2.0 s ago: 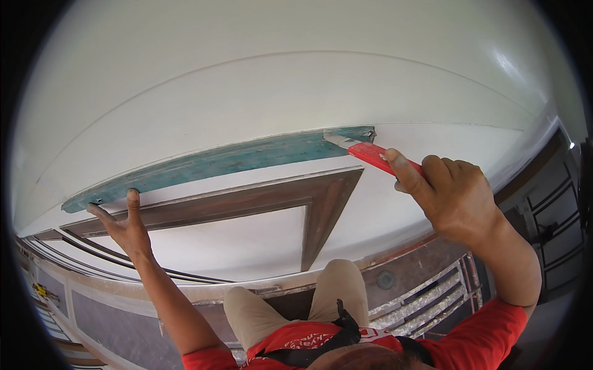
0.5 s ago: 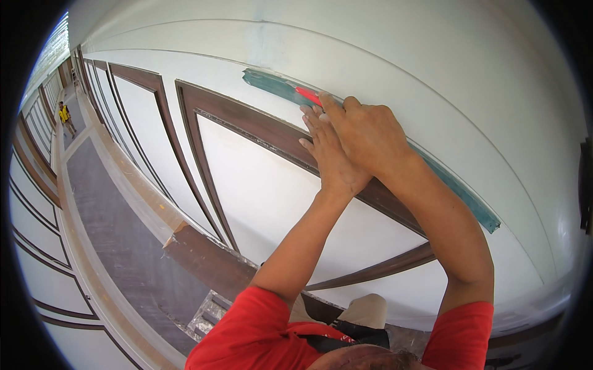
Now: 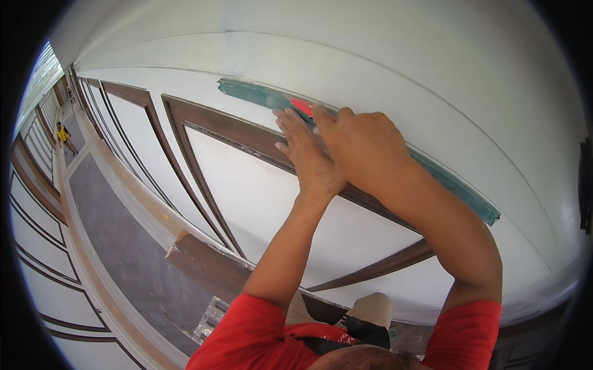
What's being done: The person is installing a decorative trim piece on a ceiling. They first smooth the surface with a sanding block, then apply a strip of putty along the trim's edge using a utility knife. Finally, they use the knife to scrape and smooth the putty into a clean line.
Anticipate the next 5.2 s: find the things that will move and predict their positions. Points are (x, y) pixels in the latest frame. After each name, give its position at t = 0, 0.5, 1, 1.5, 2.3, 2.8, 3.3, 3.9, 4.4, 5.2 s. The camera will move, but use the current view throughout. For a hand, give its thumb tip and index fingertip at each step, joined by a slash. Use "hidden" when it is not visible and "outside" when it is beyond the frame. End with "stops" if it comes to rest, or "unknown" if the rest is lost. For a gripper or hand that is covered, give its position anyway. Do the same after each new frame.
teal metal straightedge: (412, 157) (365, 140) (385, 161) (385, 166) (390, 159) (378, 141) (394, 143) (341, 117) (358, 135) (388, 168)
red utility knife: (304, 107) (405, 162) (458, 202) (483, 222) (506, 237) (500, 210) (283, 97) (313, 110) (392, 152) (469, 214)
left hand: (354, 145)/(290, 110) (358, 148)/(275, 114) (351, 144)/(268, 113) (339, 138)/(264, 111) (349, 141)/(271, 110) (366, 147)/(283, 113) (367, 145)/(303, 110) (357, 143)/(294, 112) (366, 151)/(285, 115) (347, 144)/(269, 113)
right hand: (333, 142)/(327, 111) (428, 197)/(420, 164) (473, 233)/(472, 205) (492, 250)/(496, 227) (509, 261)/(516, 240) (499, 243)/(506, 213) (302, 126)/(306, 97) (340, 137)/(334, 108) (424, 192)/(414, 156) (481, 245)/(484, 217)

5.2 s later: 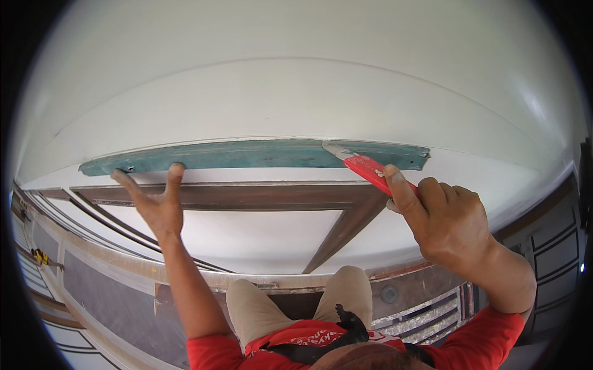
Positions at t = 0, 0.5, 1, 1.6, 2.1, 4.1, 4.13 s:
teal metal straightedge: (255, 154) (256, 152) (250, 145) (210, 142) (227, 141) (256, 153) (258, 153)
red utility knife: (370, 171) (429, 173) (446, 170) (337, 188) (117, 166) (371, 167) (378, 168)
left hand: (181, 165)/(118, 174) (175, 163)/(115, 173) (179, 159)/(120, 170) (199, 157)/(128, 167) (190, 152)/(135, 150) (176, 164)/(115, 173) (175, 163)/(115, 173)
right hand: (413, 204)/(393, 168) (448, 202)/(448, 170) (464, 198)/(464, 169) (363, 222)/(341, 178) (143, 180)/(127, 151) (415, 202)/(396, 164) (419, 202)/(402, 165)

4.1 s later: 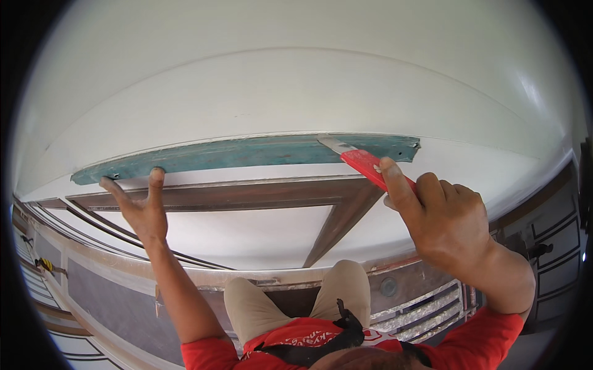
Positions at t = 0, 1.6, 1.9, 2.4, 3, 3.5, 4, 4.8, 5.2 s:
teal metal straightedge: (246, 152) hidden (225, 137) (208, 240) (238, 315) (244, 324) (242, 330) (243, 318) (243, 318)
red utility knife: (366, 166) (433, 149) (403, 144) (356, 243) (301, 253) (290, 250) (304, 259) (295, 253) (296, 246)
right hand: (412, 201)/(391, 161) (408, 165)/(432, 133) (396, 145)/(413, 122) (345, 243)/(351, 223) (297, 256)/(296, 244) (283, 257)/(285, 243) (300, 264)/(300, 253) (295, 266)/(288, 253) (298, 258)/(290, 242)

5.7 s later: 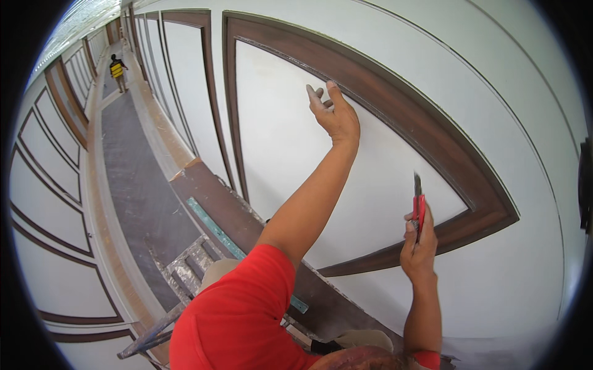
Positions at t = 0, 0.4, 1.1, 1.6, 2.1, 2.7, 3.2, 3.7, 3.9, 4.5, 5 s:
red utility knife: (419, 207) (403, 41) outside outside outside outside outside (492, 77) (515, 113) (560, 177) hidden
thin white strip: hidden hidden hidden hidden hidden (356, 1) (394, 24) (416, 114) (432, 211) (528, 238) (504, 346)
left hand: (331, 81)/(309, 88) (326, 77)/(293, 73) (330, 76)/(297, 65) (318, 70)/(287, 64) (310, 71)/(280, 66) (309, 69)/(280, 63) (334, 61)/(321, 51) (332, 53)/(339, 32) (364, 83)/(369, 46) (396, 117)/(402, 77) (386, 107)/(386, 75)
right hand: (409, 224)/(421, 198) (417, 71)/(407, 31) (352, 2)/outside outside (341, 3)/outside (367, 0)/outside (390, 3)/outside (494, 102)/(497, 102) (520, 133)/(518, 130) (562, 194)/(557, 177) unknown

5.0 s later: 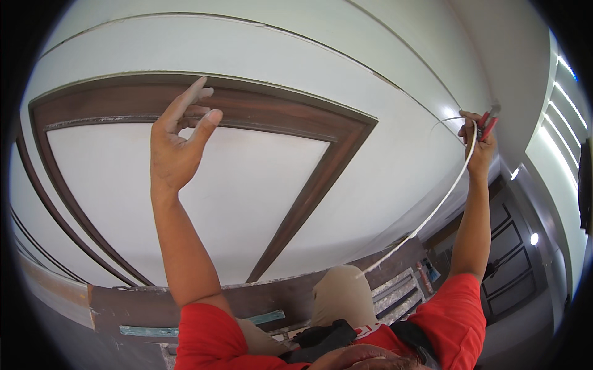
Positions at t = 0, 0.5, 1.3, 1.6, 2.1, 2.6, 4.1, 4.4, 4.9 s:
red utility knife: (488, 126) (382, 189) (369, 90) (223, 10) (134, 13) (139, 16) (144, 11) (147, 13) (160, 10)
thin white strip: (445, 198) (347, 251) hidden hidden hidden hidden hidden hidden hidden
left hand: (219, 113)/(204, 80) (213, 107)/(193, 81) (182, 102)/(134, 89) (192, 101)/(143, 87) (168, 102)/(121, 104) (143, 103)/(99, 112) (103, 110)/(68, 129) (104, 113)/(69, 132) (101, 116)/(64, 134)
right hand: (467, 120)/(462, 114) (396, 194)/(387, 189) (368, 108)/(368, 97) (244, 26)/(244, 7) (142, 17)/(152, 3) (146, 19)/(160, 6) (151, 17)/(162, 4) (155, 18)/(162, 3) (170, 17)/(173, 2)

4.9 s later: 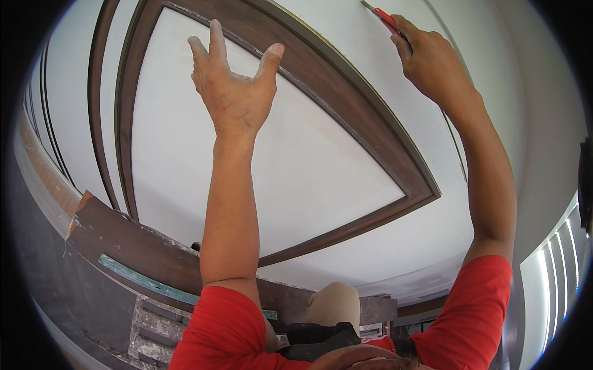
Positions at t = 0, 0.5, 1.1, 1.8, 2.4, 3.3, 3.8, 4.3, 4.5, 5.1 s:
red utility knife: (388, 20) (394, 29) (411, 49) (426, 44) (374, 1) (405, 40) (420, 62) (426, 73) (432, 84) (444, 108)
right hand: (397, 37)/(398, 24) (407, 50)/(409, 38) (422, 70)/(423, 55) (436, 63)/(436, 46) (384, 16)/(388, 9) (417, 56)/(419, 49) (431, 81)/(432, 67) (436, 96)/(438, 76) (440, 105)/(441, 84) (450, 128)/(453, 108)

